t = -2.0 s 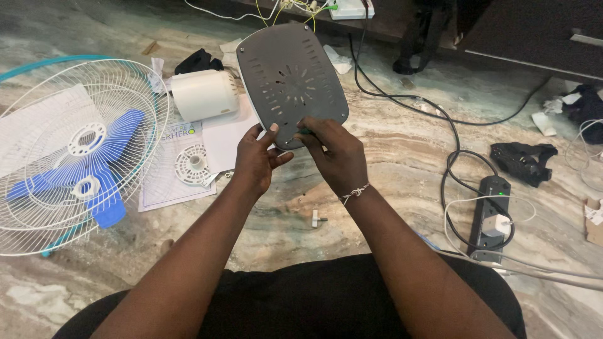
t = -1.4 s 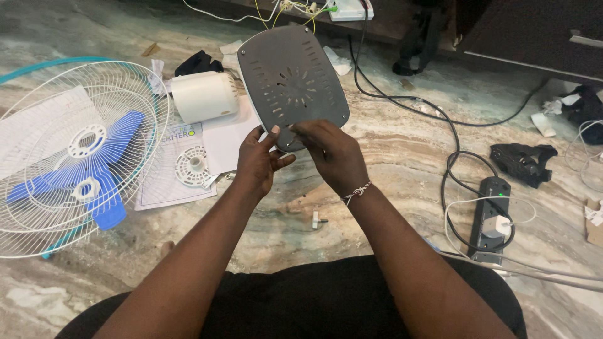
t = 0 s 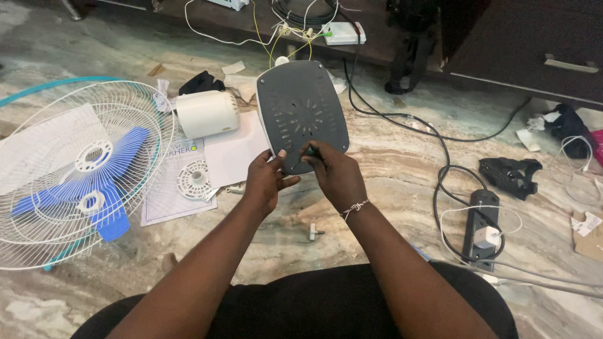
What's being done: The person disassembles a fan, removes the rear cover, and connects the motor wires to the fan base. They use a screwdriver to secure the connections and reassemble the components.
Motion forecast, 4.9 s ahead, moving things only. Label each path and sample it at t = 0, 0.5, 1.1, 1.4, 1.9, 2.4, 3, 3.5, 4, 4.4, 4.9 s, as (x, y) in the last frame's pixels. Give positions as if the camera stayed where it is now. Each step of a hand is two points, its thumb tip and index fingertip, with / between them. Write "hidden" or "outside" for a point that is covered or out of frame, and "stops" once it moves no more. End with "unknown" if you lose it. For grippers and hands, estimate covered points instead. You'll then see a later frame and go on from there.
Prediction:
white fan base with neck and grey underside: (301, 115) (320, 136) (338, 127) (353, 138) (354, 150) (358, 147) (363, 148) (365, 147) (370, 142) (371, 139) (365, 139)
green-handled screwdriver: (312, 151) (347, 147) (376, 137) (390, 132) (392, 135) (397, 126) (300, 175) (306, 177) (314, 174) stops
left hand: (283, 152)/(285, 151) (310, 171)/(303, 162) (331, 199)/(332, 187) (283, 173)/(280, 166) (281, 172)/(270, 156) (287, 163)/(282, 157) (283, 157)/(280, 160) (287, 157)/(282, 159) (291, 154)/(286, 153) (272, 119)/(268, 121) (288, 92)/(247, 89)
right hand: (306, 158)/(307, 145) (341, 150)/(344, 141) (343, 147)/(368, 129) (368, 139)/(385, 128) (372, 146)/(382, 138) (378, 139)/(396, 128) (304, 181)/(304, 180) (306, 183)/(314, 172) (325, 140)/(325, 148) (327, 135)/(324, 142) (319, 132)/(315, 141)

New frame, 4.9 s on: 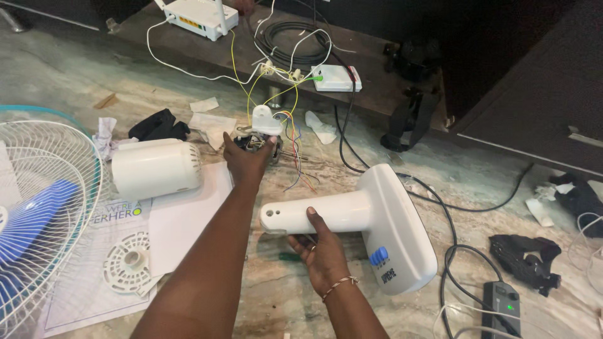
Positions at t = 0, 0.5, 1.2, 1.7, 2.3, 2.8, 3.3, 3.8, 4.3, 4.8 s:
white fan base with neck and grey underside: (372, 221) (383, 216) (390, 216) (406, 231) (407, 232) (407, 232) (418, 234) (422, 228) (419, 227) (390, 235)
fan motor with white bracket and coloured wires: (261, 139) (268, 142) (265, 157) (237, 214) (223, 240) (230, 250) (230, 258) (233, 259) (223, 269) (202, 273)
left hand: (274, 144)/(225, 138) (277, 157)/(253, 136) (252, 160)/(246, 155) (217, 209)/(213, 206) (219, 234)/(196, 195) (242, 233)/(244, 225) (228, 208)/(228, 190) (246, 208)/(243, 195) (245, 186)/(233, 194) (200, 206)/(213, 191)
right hand: (312, 211)/(306, 216) (324, 205)/(318, 209) (331, 203)/(327, 206) (342, 212)/(338, 212) (344, 217)/(340, 217) (348, 216)/(343, 215) (366, 209)/(347, 214) (393, 198)/(368, 205) (393, 196)/(366, 204) (326, 232)/(324, 235)

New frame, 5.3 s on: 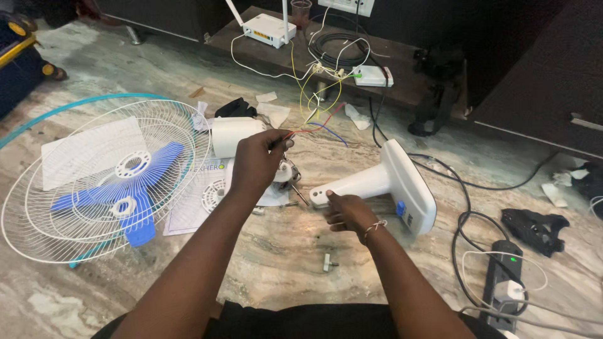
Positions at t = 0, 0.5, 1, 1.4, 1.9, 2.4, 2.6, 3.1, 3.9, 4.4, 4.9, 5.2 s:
fan motor with white bracket and coloured wires: (285, 174) (279, 162) (278, 163) (282, 161) (282, 162) (298, 178) (278, 159) (297, 175) (276, 161) stops
left hand: (292, 142)/(291, 132) (310, 178)/(322, 170) (319, 176)/(318, 176) (309, 182)/(314, 178) (304, 179)/(313, 172) (306, 176)/(317, 171) (310, 182)/(318, 176) (293, 175)/(303, 167) (308, 176)/(316, 175) (311, 170)/(319, 167) (315, 181)/(316, 179) (314, 173)/(311, 175)
right hand: (327, 191)/(326, 208) (333, 170)/(328, 171) (343, 167)/(338, 170) (306, 196)/(319, 208) (324, 183)/(319, 168) (332, 182)/(329, 184) (331, 174)/(329, 184) (329, 179)/(326, 161) (325, 186)/(332, 158) (335, 170)/(337, 179) (327, 174)/(337, 158) (327, 181)/(318, 162)

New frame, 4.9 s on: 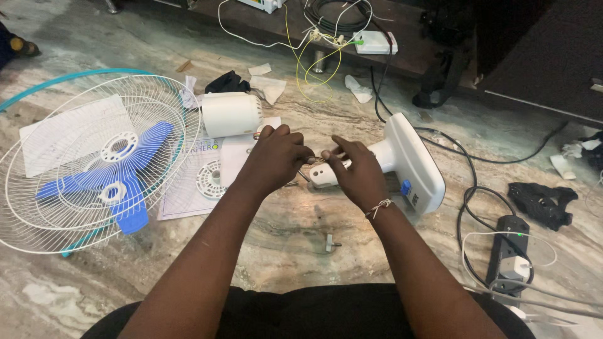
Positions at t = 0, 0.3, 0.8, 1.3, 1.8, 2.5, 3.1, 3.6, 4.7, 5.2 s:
fan motor with white bracket and coloured wires: (264, 141) (264, 142) (264, 144) (264, 141) (263, 143) hidden hidden hidden (274, 152) (271, 154)
left hand: (309, 163)/(311, 160) (308, 154)/(305, 157) (311, 157)/(319, 153) (299, 147)/(306, 146) (316, 158)/(322, 153) (313, 153)/(316, 147) (311, 156)/(311, 154) (307, 152)/(316, 145) (332, 164)/(336, 166) (340, 193)/(335, 199)
right hand: (322, 155)/(332, 137) (322, 162)/(312, 143) (332, 155)/(326, 164) (318, 168)/(313, 143) (332, 154)/(327, 164) (328, 155)/(323, 150) (318, 162)/(315, 143) (337, 146)/(331, 158) (340, 170)/(337, 183) (318, 170)/(328, 159)

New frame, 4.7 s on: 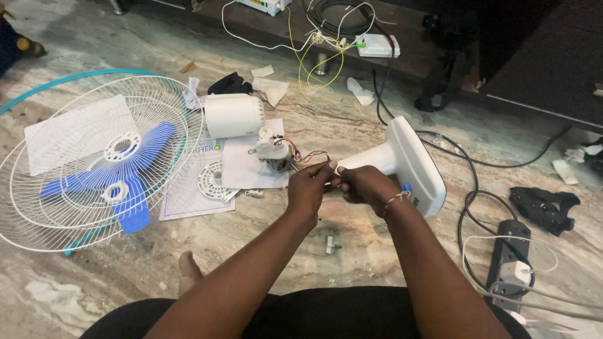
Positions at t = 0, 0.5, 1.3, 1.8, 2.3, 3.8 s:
white fan base with neck and grey underside: (398, 164) (398, 164) (398, 164) (398, 164) (392, 162) (404, 150)
fan motor with white bracket and coloured wires: (274, 153) (272, 154) (264, 154) (262, 152) (261, 147) (265, 146)
left hand: (332, 164)/(337, 167) (340, 193)/(335, 200) (315, 179)/(316, 173) (315, 181)/(321, 173) (312, 168)/(303, 165) (325, 153)/(326, 147)
right hand: (340, 170)/(337, 183) (319, 171)/(328, 159) (315, 174)/(310, 175) (330, 167)/(327, 177) (339, 161)/(338, 179) (369, 127)/(354, 147)

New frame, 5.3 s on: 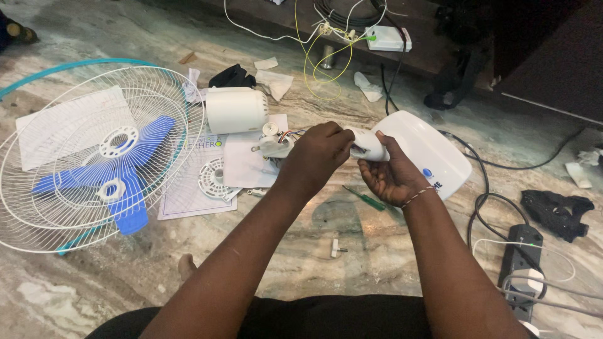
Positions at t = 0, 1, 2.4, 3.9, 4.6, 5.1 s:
white fan base with neck and grey underside: (413, 153) (413, 152) (375, 175) (370, 185) stops
left hand: (349, 150)/(351, 141) (351, 147)/(353, 139) (358, 141)/(366, 126) (362, 132)/(352, 118) (366, 135)/(357, 121) (360, 136)/(355, 121)
right hand: (380, 132)/(364, 157) (383, 129)/(366, 153) (370, 132)/(365, 160) (375, 142)/(380, 135) (372, 144)/(376, 140) (378, 154)/(379, 139)

